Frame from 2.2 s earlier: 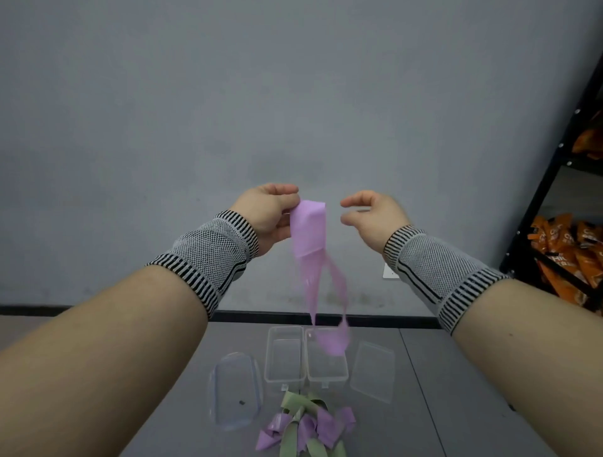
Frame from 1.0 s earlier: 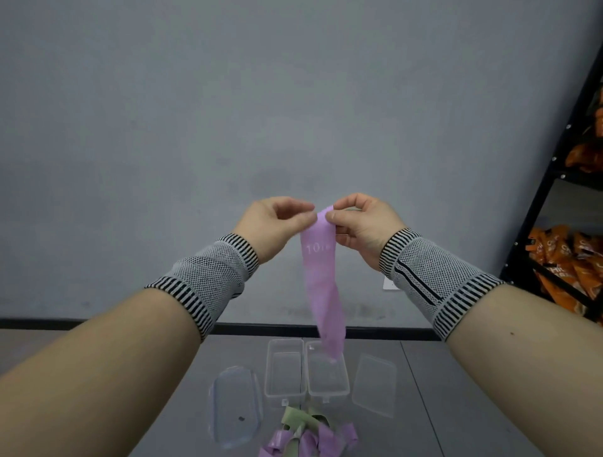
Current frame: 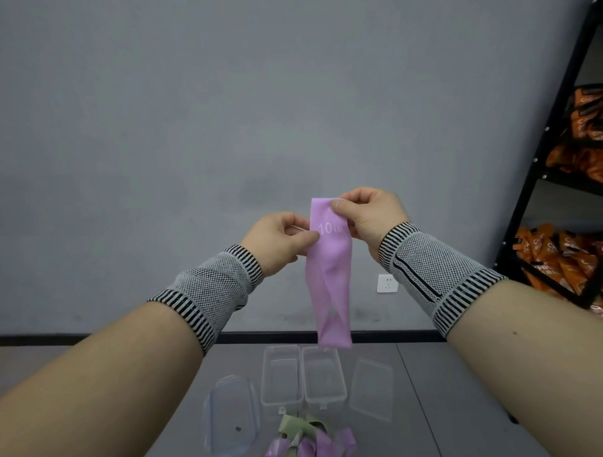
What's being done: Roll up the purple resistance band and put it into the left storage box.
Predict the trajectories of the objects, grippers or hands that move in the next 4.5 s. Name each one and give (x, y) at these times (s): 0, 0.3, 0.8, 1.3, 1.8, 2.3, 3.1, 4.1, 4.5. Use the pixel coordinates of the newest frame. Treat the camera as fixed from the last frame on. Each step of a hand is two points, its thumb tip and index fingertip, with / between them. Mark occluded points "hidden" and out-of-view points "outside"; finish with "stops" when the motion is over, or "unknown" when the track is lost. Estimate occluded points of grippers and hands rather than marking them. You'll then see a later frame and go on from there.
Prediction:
purple resistance band: (330, 269) (332, 263) (327, 260) (328, 261) (328, 259) (326, 251) (322, 273) (314, 231) (309, 272)
left hand: (318, 233)/(315, 231) (321, 226)/(320, 221) (319, 227)/(331, 219) (315, 232)/(324, 209) (318, 232)/(317, 201) (312, 228)/(319, 200) (306, 232)/(317, 225) (302, 230)/(304, 215) (300, 253)/(301, 241)
right hand: (331, 205)/(337, 207) (328, 198)/(337, 201) (331, 197)/(337, 201) (329, 219)/(335, 212) (332, 216)/(332, 204) (329, 211)/(335, 195) (328, 234)/(341, 228) (350, 234)/(350, 228) (318, 266)/(329, 263)

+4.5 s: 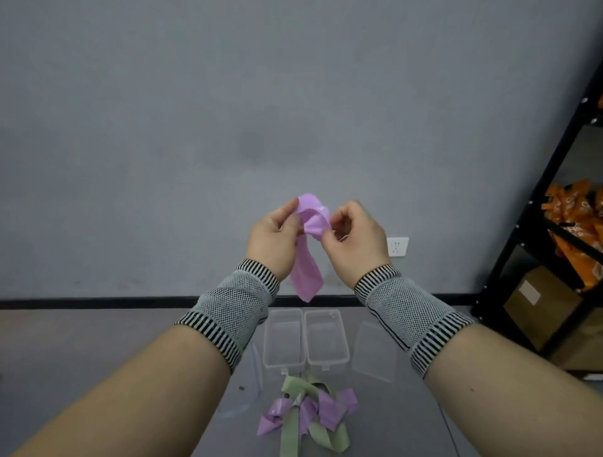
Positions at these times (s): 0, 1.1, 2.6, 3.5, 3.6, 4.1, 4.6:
purple resistance band: (308, 236) (298, 303) (314, 319) (307, 333) (307, 329) (312, 339) (308, 330)
left hand: (297, 213)/(299, 199) (292, 305)/(292, 291) (310, 311)/(311, 311) (306, 312)/(309, 313) (305, 311)/(309, 313) (308, 309)/(315, 312) (305, 314)/(309, 311)
right hand: (319, 229)/(332, 225) (307, 313)/(321, 296) (330, 296)/(326, 306) (312, 310)/(310, 309) (312, 311)/(310, 309) stops

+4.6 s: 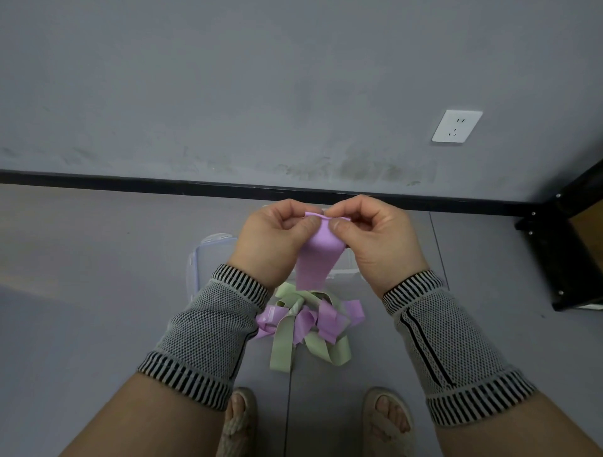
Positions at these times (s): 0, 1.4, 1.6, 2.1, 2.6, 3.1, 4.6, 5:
purple resistance band: (319, 250) (318, 271) (321, 261) (313, 267) (321, 260) (318, 265) (322, 247) (313, 248)
left hand: (315, 221)/(324, 216) (320, 228)/(327, 222) (320, 234)/(325, 223) (313, 223)/(316, 218) (313, 220)/(315, 221) (320, 225)/(316, 217) (308, 214)/(313, 210) (315, 209)/(309, 213)
right hand: (331, 224)/(326, 217) (328, 227)/(331, 225) (329, 233)/(332, 225) (322, 225)/(323, 213) (326, 223)/(328, 223) (326, 225)/(332, 218) (339, 209)/(340, 209) (329, 220)/(335, 214)

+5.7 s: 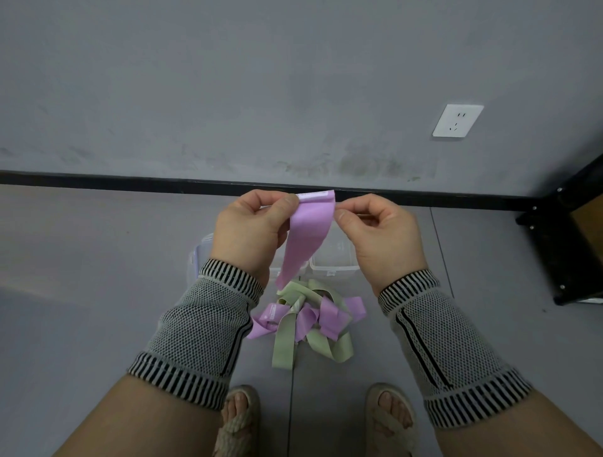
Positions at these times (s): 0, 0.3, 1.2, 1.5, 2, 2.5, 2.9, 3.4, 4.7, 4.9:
purple resistance band: (308, 231) (313, 241) (308, 241) (316, 239) (315, 240) (324, 244) (316, 243) (308, 244) (312, 248) (314, 245)
left hand: (293, 199)/(292, 204) (295, 198)/(292, 203) (297, 200)/(294, 204) (298, 201)/(295, 205) (303, 202)/(298, 205) (312, 211)/(311, 203) (314, 218)/(319, 208) (304, 210)/(306, 213) (310, 221)/(313, 209) (303, 222)/(311, 211)
right hand: (336, 209)/(334, 208) (340, 208)/(338, 205) (325, 220)/(330, 221) (331, 221)/(333, 223) (336, 217)/(343, 211) (330, 213)/(329, 207) (333, 215)/(337, 210) (317, 224)/(321, 220) (320, 228)/(329, 225) (326, 227)/(335, 224)

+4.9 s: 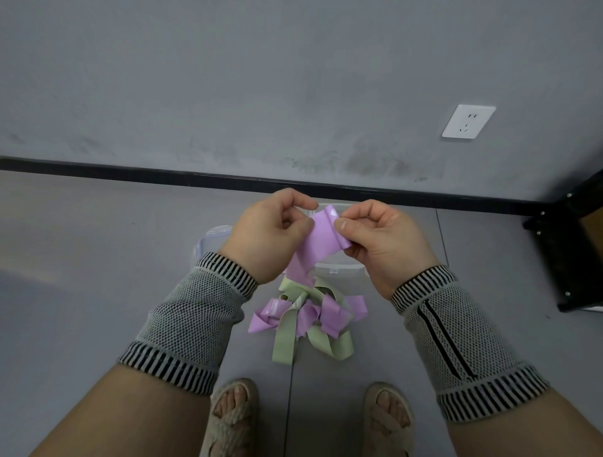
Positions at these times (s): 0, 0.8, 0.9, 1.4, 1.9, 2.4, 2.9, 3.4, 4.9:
purple resistance band: (320, 241) (311, 243) (307, 244) (310, 245) (311, 245) (307, 245) (304, 245) (312, 243) (312, 246)
left hand: (310, 218)/(319, 207) (313, 213)/(310, 211) (309, 213)/(307, 212) (312, 215)/(306, 213) (309, 220)/(308, 210) (307, 214)/(318, 203) (314, 211)/(312, 208) (317, 224)/(313, 208) (305, 222)/(307, 209)
right hand: (333, 223)/(343, 221) (325, 224)/(328, 221) (324, 229)/(327, 226) (323, 230)/(329, 229) (330, 223)/(342, 220) (326, 225)/(338, 221) (314, 231)/(329, 225) (331, 221)/(327, 217) (327, 225)/(334, 222)

